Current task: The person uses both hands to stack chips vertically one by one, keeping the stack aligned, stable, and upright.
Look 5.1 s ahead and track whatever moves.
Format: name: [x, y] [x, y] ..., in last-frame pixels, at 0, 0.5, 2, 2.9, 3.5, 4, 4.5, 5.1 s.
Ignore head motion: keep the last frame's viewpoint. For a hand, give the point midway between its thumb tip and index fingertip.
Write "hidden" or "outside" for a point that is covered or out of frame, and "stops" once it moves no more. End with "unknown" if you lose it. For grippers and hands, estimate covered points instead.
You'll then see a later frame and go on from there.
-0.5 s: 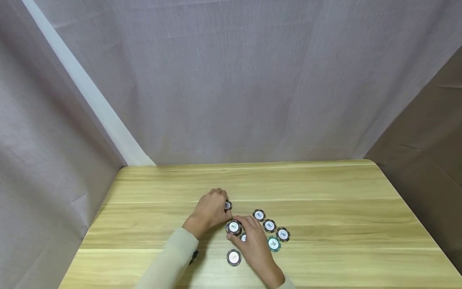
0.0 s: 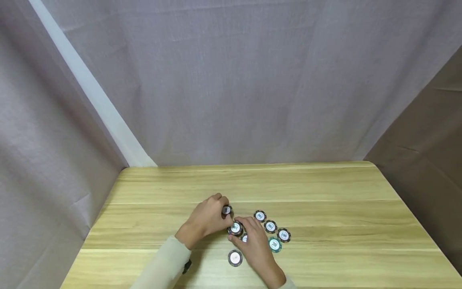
black poker chip: [227, 210] [231, 216] [235, 227] [235, 227] [235, 227] [235, 227] hidden hidden
black poker chip: [235, 258] [235, 258] [235, 258] [236, 258] [232, 258] [232, 243] [233, 227] [235, 226]
left hand: [235, 212] [240, 217] [237, 239] [241, 258] [238, 258] [240, 240] [242, 224] [240, 224]

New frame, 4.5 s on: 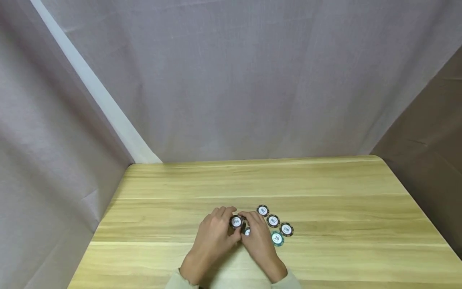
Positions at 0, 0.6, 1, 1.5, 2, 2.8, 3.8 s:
right hand: [247, 222] [246, 222] [247, 223] [251, 223] [252, 222] [261, 207] [269, 212]

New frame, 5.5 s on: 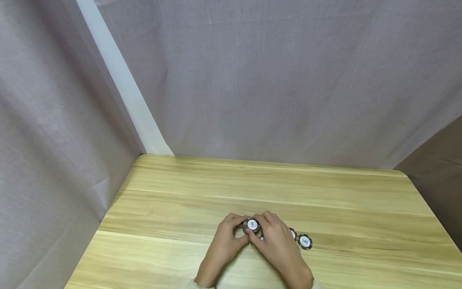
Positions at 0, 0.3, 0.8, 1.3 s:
right hand: [258, 223] [258, 224] [283, 226] [297, 236]

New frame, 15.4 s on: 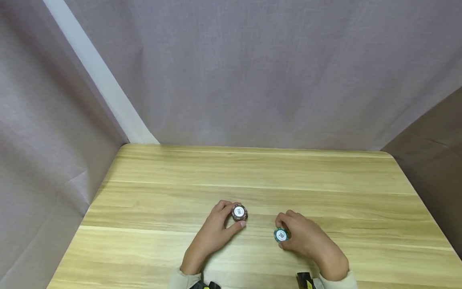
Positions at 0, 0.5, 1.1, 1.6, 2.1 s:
green poker chip: [281, 235] [281, 234] [280, 233] [278, 226] [271, 213]
right hand: [285, 238] [287, 235] [289, 236] [285, 228] [276, 210]

